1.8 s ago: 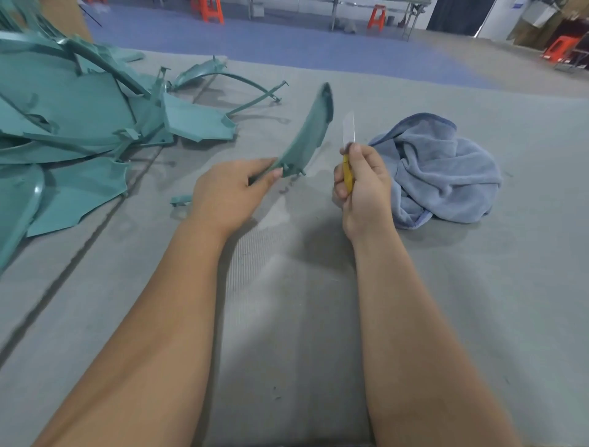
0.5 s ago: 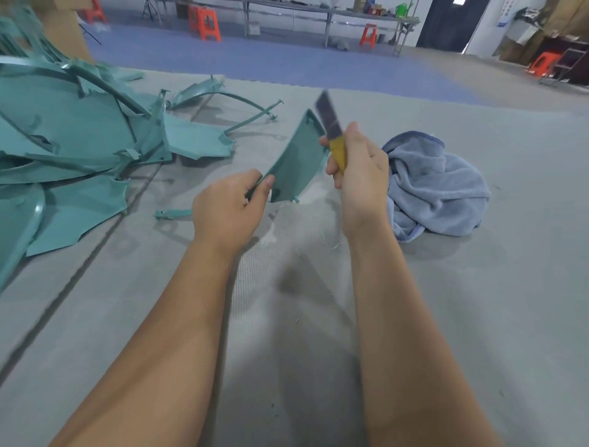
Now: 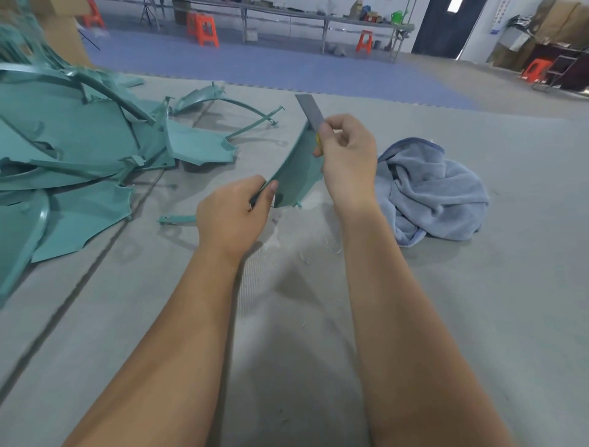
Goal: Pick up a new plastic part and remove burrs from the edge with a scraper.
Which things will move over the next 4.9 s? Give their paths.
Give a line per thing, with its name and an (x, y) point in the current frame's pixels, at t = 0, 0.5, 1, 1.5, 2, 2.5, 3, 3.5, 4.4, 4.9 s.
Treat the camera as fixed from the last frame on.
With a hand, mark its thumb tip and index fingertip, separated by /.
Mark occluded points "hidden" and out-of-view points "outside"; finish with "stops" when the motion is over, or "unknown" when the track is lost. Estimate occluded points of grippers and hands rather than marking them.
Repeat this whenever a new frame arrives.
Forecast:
teal plastic part: (298, 171) (299, 172) (300, 171) (297, 172) (298, 173) (291, 176) (296, 172) (299, 150) (298, 161) (297, 169)
yellow-handled scraper knife: (318, 127) (318, 143) (321, 130) (314, 143) (316, 146) (293, 170) (322, 151) (289, 173) (288, 187) (328, 151)
left hand: (268, 180)/(251, 207) (269, 182)/(251, 211) (269, 180)/(251, 211) (271, 181)/(252, 212) (272, 181)/(253, 212) (269, 177)/(249, 211) (268, 183)/(266, 191) (268, 176)/(267, 194) (270, 184)/(264, 205) (270, 187)/(261, 205)
right hand: (325, 127)/(316, 132) (324, 142)/(313, 147) (327, 128)/(313, 135) (323, 142)/(318, 159) (325, 149)/(327, 166) (301, 166)/(292, 176) (331, 150)/(322, 162) (291, 170)/(287, 177) (301, 182)/(291, 191) (336, 153)/(328, 161)

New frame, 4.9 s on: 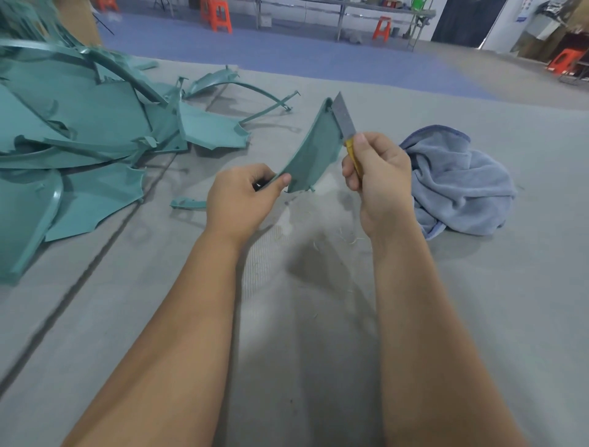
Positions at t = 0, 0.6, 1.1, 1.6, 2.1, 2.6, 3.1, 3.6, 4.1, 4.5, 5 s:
teal plastic part: (314, 155) (327, 165) (327, 163) (326, 166) (325, 167) (324, 167) (323, 167) (325, 166) (326, 166) (311, 174) (317, 168)
yellow-handled scraper knife: (348, 136) (365, 126) (355, 116) (352, 129) (345, 125) (344, 121) (343, 133) (350, 121) (352, 126) (302, 154) (329, 135)
left hand: (285, 174)/(275, 192) (281, 161)/(274, 185) (279, 164)/(275, 181) (279, 162)/(269, 181) (280, 163)/(270, 184) (280, 165)/(267, 183) (280, 164)/(270, 188) (282, 165)/(271, 188) (282, 166)/(269, 186) (283, 164)/(278, 187) (283, 165)/(267, 189)
right hand: (355, 139)/(347, 148) (365, 130)/(360, 134) (363, 113)/(350, 116) (356, 132)/(353, 151) (352, 121)/(342, 132) (351, 118)/(340, 129) (347, 136)/(353, 152) (356, 121)/(359, 139) (358, 128)/(356, 149) (311, 150)/(313, 169) (336, 138)/(344, 152)

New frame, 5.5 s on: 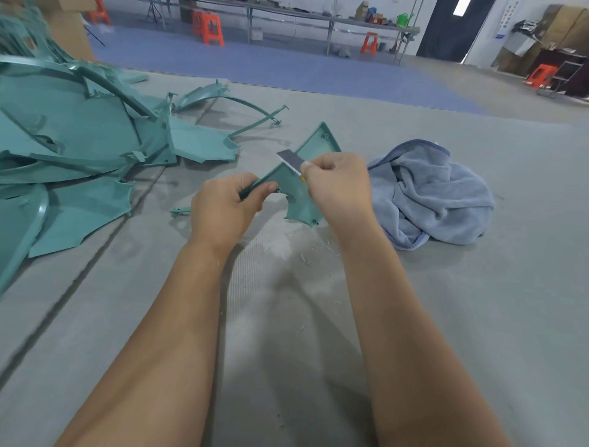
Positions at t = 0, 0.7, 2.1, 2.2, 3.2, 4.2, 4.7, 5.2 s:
teal plastic part: (298, 185) (295, 187) (325, 174) (322, 175) (320, 160) (314, 167) (329, 182) (305, 130)
yellow-handled scraper knife: (299, 169) (291, 163) (359, 157) (344, 157) (309, 171) (326, 166) (381, 178) (360, 169)
left hand: (271, 180)/(256, 204) (273, 181)/(257, 205) (290, 188)/(293, 189) (290, 186)/(289, 194) (285, 190)/(279, 210) (282, 183)/(285, 186) (303, 208)/(298, 192) (222, 148)/(265, 163)
right hand: (306, 165)/(313, 185) (289, 159)/(306, 180) (365, 149)/(348, 171) (349, 155)/(338, 174) (316, 169)/(312, 186) (328, 162)/(321, 175) (361, 170)/(365, 183) (328, 174)/(334, 172)

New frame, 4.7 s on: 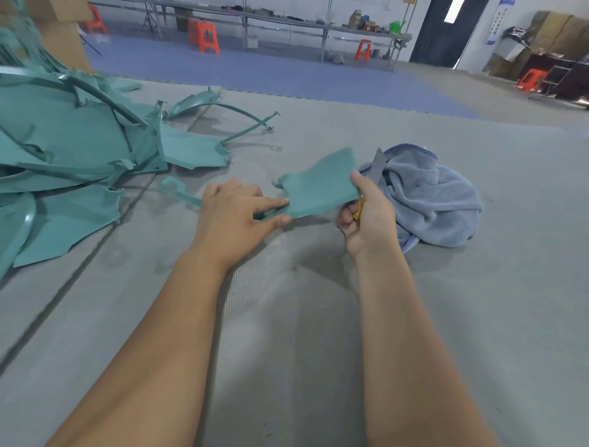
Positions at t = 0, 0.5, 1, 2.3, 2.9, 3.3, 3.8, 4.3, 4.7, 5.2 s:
teal plastic part: (318, 187) (291, 136) (258, 186) (251, 152) (258, 157) (263, 164) (259, 167) (258, 167) (253, 169) (254, 169)
yellow-handled scraper knife: (369, 182) (347, 174) (299, 199) (269, 213) (289, 198) (287, 197) (341, 182) (334, 176) (315, 187) (316, 183)
left hand: (292, 213)/(287, 197) (210, 155)/(253, 169) (254, 180)/(263, 179) (240, 181)/(248, 168) (245, 188)/(255, 172) (247, 191)/(257, 175) (241, 196)/(252, 178) (240, 197)/(249, 176) stops
right hand: (349, 175)/(353, 187) (315, 179)/(321, 177) (293, 219)/(297, 220) (273, 209)/(279, 232) (291, 196)/(293, 218) (291, 196)/(293, 218) (356, 174)/(325, 178) (332, 184)/(329, 178) (319, 188)/(317, 186) (321, 188)/(318, 183)

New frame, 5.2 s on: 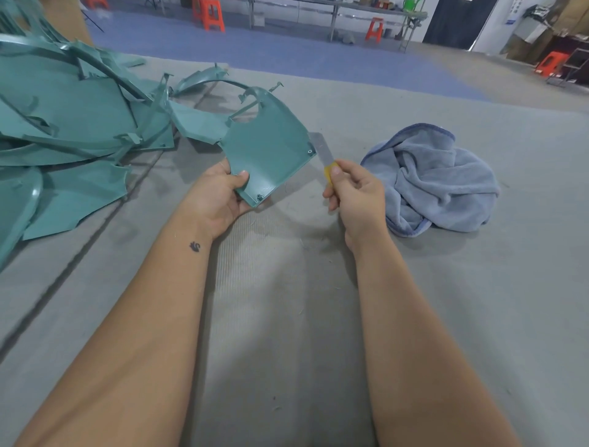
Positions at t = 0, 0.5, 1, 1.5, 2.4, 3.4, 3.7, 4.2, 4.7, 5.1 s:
teal plastic part: (264, 147) (265, 150) (268, 145) (271, 148) (261, 115) (257, 116) (273, 136) (274, 140) (258, 135) (258, 137)
yellow-handled scraper knife: (328, 163) (325, 169) (334, 161) (308, 176) (307, 183) (292, 190) (320, 165) (320, 165) (324, 164) (292, 166)
left hand: (246, 177)/(257, 154) (247, 175)/(258, 158) (248, 174)/(257, 155) (250, 174)/(260, 155) (246, 159)/(253, 136) (245, 158)/(249, 137) (255, 168)/(261, 150) (255, 170)/(263, 150) (245, 164)/(253, 148) (245, 166)/(253, 150)
right hand: (332, 168)/(330, 162) (327, 174)/(322, 164) (339, 166)/(336, 156) (313, 179)/(304, 168) (315, 183)/(304, 175) (303, 188)/(293, 181) (327, 170)/(321, 160) (326, 170)/(321, 157) (326, 167)/(323, 170) (302, 172)/(284, 181)

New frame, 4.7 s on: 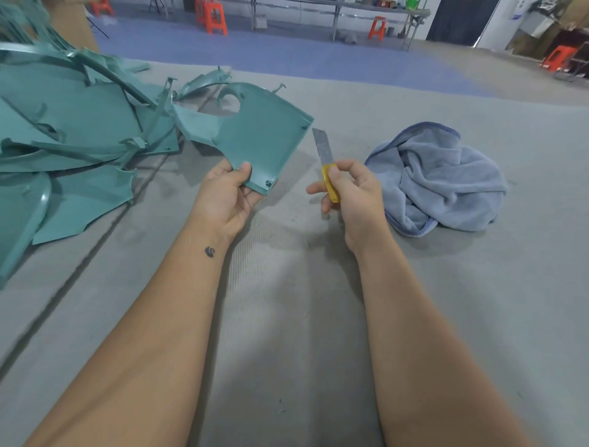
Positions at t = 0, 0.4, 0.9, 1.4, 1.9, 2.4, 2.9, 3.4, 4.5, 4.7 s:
teal plastic part: (261, 136) (261, 139) (283, 134) (284, 136) (288, 142) (289, 146) (281, 154) (265, 114) (279, 147) (280, 151)
yellow-handled scraper knife: (328, 164) (295, 167) (285, 194) (288, 191) (290, 183) (291, 186) (349, 166) (348, 157) (315, 158) (312, 163)
left hand: (249, 166)/(257, 150) (249, 168)/(257, 152) (263, 169)/(274, 154) (268, 170)/(281, 161) (266, 173)/(280, 164) (264, 175)/(279, 164) (258, 178)/(268, 161) (249, 159)/(248, 129) (260, 173)/(274, 167) (258, 177)/(272, 171)
right hand: (330, 168)/(327, 170) (306, 172)/(288, 182) (288, 185)/(289, 199) (294, 182)/(287, 189) (298, 177)/(293, 184) (297, 175)/(295, 187) (359, 165)/(350, 175) (354, 159)/(344, 162) (315, 163)/(313, 159) (312, 168)/(307, 163)

